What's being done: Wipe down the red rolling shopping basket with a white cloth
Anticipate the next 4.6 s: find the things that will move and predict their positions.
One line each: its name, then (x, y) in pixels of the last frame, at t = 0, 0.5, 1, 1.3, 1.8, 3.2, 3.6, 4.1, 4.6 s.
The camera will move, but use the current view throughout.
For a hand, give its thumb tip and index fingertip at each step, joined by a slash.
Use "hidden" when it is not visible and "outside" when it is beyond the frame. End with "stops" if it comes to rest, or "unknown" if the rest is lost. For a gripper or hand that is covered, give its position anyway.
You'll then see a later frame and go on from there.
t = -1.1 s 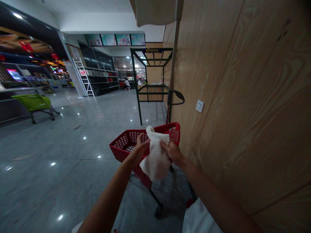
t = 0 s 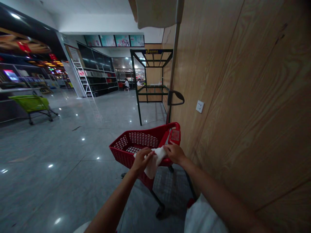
white cloth: (153, 159) (143, 157) (148, 159) (151, 157) (137, 156) (150, 152) (141, 154) (151, 152) (152, 152)
left hand: (157, 157)/(158, 158) (147, 152)/(150, 155) (157, 153)/(160, 151) (160, 159)/(162, 151) (150, 151)/(149, 151) (158, 145)/(158, 147) (150, 147)/(150, 151) (160, 150)/(158, 147) (162, 149)/(161, 145)
right hand: (164, 147)/(163, 151) (171, 148)/(170, 156) (177, 147)/(176, 155) (171, 148)/(173, 152) (168, 145)/(170, 147) (165, 142)/(168, 144) stops

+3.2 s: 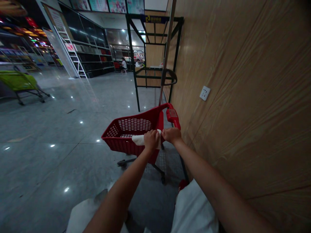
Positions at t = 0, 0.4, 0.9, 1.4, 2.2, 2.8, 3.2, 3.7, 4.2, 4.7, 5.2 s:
red rolling shopping basket: (141, 133) (141, 133) (142, 132) (141, 132) (138, 135) (131, 153) (131, 172) (128, 200) (134, 199) (134, 203) (136, 203)
white cloth: (146, 139) (136, 141) (146, 140) (148, 140) (132, 143) (131, 156) (136, 168) (107, 200) (120, 189) (136, 187) (133, 188)
left hand: (155, 132)/(155, 135) (147, 135)/(146, 138) (156, 138)/(155, 135) (159, 137)/(158, 133) (143, 141)/(141, 140) (144, 152)/(143, 148) (149, 163)/(146, 160) (129, 183)/(127, 177) (138, 182)/(135, 177) (154, 180)/(152, 170) (150, 180)/(148, 170)
right hand: (163, 131)/(166, 132) (163, 131)/(166, 132) (163, 132)/(166, 133) (163, 131)/(165, 133) (163, 132)/(165, 134) (149, 150)/(151, 149) (154, 166)/(155, 159) (156, 175)/(158, 169) (159, 177)/(161, 170) stops

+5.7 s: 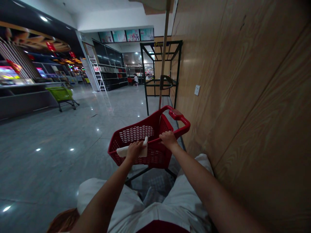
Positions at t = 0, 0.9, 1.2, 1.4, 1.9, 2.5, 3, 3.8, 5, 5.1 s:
white cloth: (133, 150) (137, 149) (145, 147) (132, 151) (144, 147) (145, 147) (128, 152) (135, 151) (127, 153) (128, 151)
left hand: (144, 147)/(144, 143) (149, 144)/(149, 142) (156, 143)/(154, 140) (143, 147)/(143, 145) (154, 143)/(154, 142) (156, 143)/(156, 140) (142, 148)/(142, 145) (148, 145)/(147, 145) (137, 149)/(138, 147) (139, 148)/(140, 146)

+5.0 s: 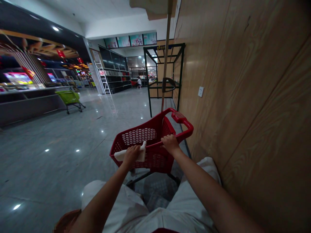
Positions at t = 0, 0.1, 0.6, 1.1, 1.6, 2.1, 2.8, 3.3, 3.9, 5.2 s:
white cloth: (130, 154) (132, 152) (137, 152) (145, 149) (130, 152) (153, 147) (150, 148) (134, 152) (142, 150) (149, 149)
left hand: (141, 150)/(141, 148) (143, 149)/(143, 147) (146, 150)/(147, 147) (155, 146)/(155, 143) (136, 152)/(135, 149) (158, 145)/(156, 143) (159, 145)/(158, 139) (143, 150)/(142, 146) (151, 147)/(150, 146) (158, 144)/(158, 142)

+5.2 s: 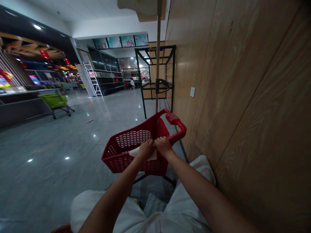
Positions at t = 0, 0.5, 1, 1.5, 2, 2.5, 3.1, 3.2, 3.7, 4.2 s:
red rolling shopping basket: (142, 143) (143, 143) (144, 143) (145, 142) (153, 138) (158, 138) (160, 137) (159, 137) (159, 136) (156, 139)
white cloth: (144, 152) (124, 158) (138, 154) (120, 162) (135, 160) (138, 162) (140, 161) (142, 161) (150, 161) (140, 162)
left hand: (154, 147)/(153, 145) (135, 154)/(135, 150) (145, 151)/(147, 147) (128, 158)/(130, 153) (139, 159)/(141, 154) (142, 164)/(144, 160) (144, 162)/(146, 157) (147, 162)/(148, 156) (161, 163)/(158, 155) (150, 163)/(150, 157)
right hand: (157, 143)/(157, 144) (155, 148)/(157, 144) (157, 146)/(159, 144) (161, 145)/(162, 141) (156, 153)/(152, 144) (161, 157)/(155, 154) (151, 166)/(150, 162) (154, 165)/(153, 162) (163, 163)/(162, 161) (161, 164)/(154, 154)

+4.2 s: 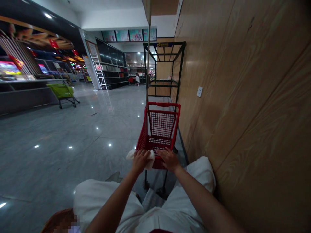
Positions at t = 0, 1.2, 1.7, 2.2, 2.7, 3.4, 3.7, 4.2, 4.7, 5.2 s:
red rolling shopping basket: (158, 136) (154, 136) (154, 135) stops
white cloth: (141, 157) (139, 159) (148, 160) (145, 157) (140, 155) (142, 156) (145, 157) (145, 156) (142, 153) (142, 156)
left hand: (151, 159)/(151, 153) (145, 161)/(147, 157) (156, 162)/(156, 157) (157, 159)/(156, 154) (149, 158)/(149, 154) (152, 158)/(152, 153) (153, 158)/(154, 154) (157, 157)/(156, 153) (147, 157)/(150, 152) (145, 159)/(150, 154)
right hand: (161, 161)/(155, 151) (164, 160)/(158, 154) (164, 158)/(159, 150) (162, 155)/(157, 150) (167, 155)/(160, 148) (164, 154)/(159, 147) (162, 155)/(157, 148) (162, 154)/(157, 147) (167, 153)/(161, 146) (159, 162)/(154, 155)

